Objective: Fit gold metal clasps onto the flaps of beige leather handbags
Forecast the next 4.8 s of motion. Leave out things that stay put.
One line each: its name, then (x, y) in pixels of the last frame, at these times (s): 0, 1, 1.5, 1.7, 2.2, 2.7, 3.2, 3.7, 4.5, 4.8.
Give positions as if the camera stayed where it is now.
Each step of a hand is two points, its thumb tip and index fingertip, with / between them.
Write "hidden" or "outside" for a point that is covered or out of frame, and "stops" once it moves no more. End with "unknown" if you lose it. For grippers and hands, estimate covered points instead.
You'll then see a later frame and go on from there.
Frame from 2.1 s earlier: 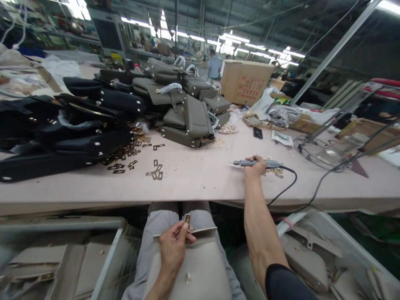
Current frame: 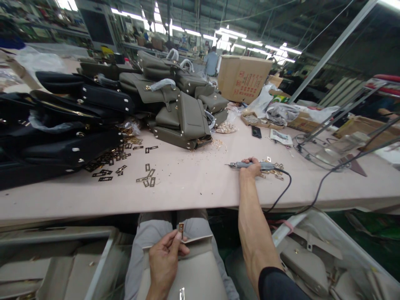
grey corded electric screwdriver: (254, 166) (254, 166) (256, 169) (256, 177) (242, 181) (244, 182) (244, 181) (243, 180) (242, 176) (242, 176)
beige leather handbag: (188, 273) (187, 274) (185, 286) (184, 295) outside (184, 298) stops
right hand: (251, 159)/(254, 162) (251, 158)/(254, 162) (255, 161)/(257, 164) (254, 167)/(257, 170) (239, 172)/(243, 176) (241, 173)/(244, 177) (241, 173)/(244, 176) (240, 172)/(244, 175) (241, 167)/(243, 171) (240, 166)/(243, 170)

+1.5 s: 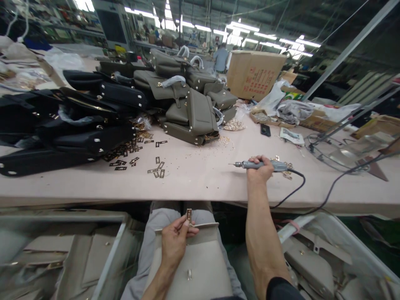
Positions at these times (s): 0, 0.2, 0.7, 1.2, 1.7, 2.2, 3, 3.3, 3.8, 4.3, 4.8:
grey corded electric screwdriver: (262, 166) (262, 174) (248, 177) (249, 178) (249, 177) (249, 176) (248, 172) (248, 172) (249, 173) (251, 173) (233, 200)
beige leather handbag: (190, 267) (189, 275) (187, 279) (189, 277) (189, 276) (188, 277) (189, 276) (189, 276) (189, 277) (189, 275) (187, 279)
right hand: (262, 158)/(264, 161) (261, 163)/(263, 166) (245, 168)/(249, 172) (247, 169)/(250, 173) (247, 169)/(250, 172) (246, 168)/(249, 171) (247, 164)/(249, 167) (247, 163)/(249, 167) (247, 164)/(250, 167) (248, 164)/(251, 168) (227, 190)/(232, 191)

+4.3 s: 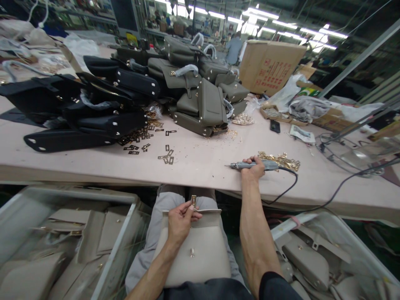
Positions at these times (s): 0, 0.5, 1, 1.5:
grey corded electric screwdriver: (256, 166) (238, 188) (225, 198) (222, 200)
right hand: (255, 157)/(257, 161) (233, 178)/(238, 179) (215, 189)/(219, 189) (209, 191)/(213, 191)

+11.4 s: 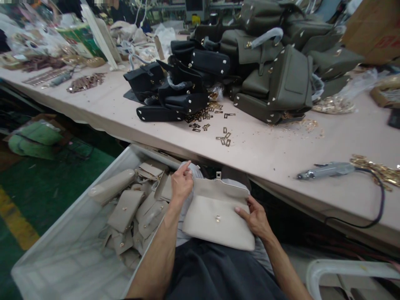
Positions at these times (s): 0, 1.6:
beige leather handbag: (219, 216) (235, 220)
left hand: (193, 171)/(192, 164) (229, 197)/(219, 194)
right hand: (237, 209)/(238, 197) outside

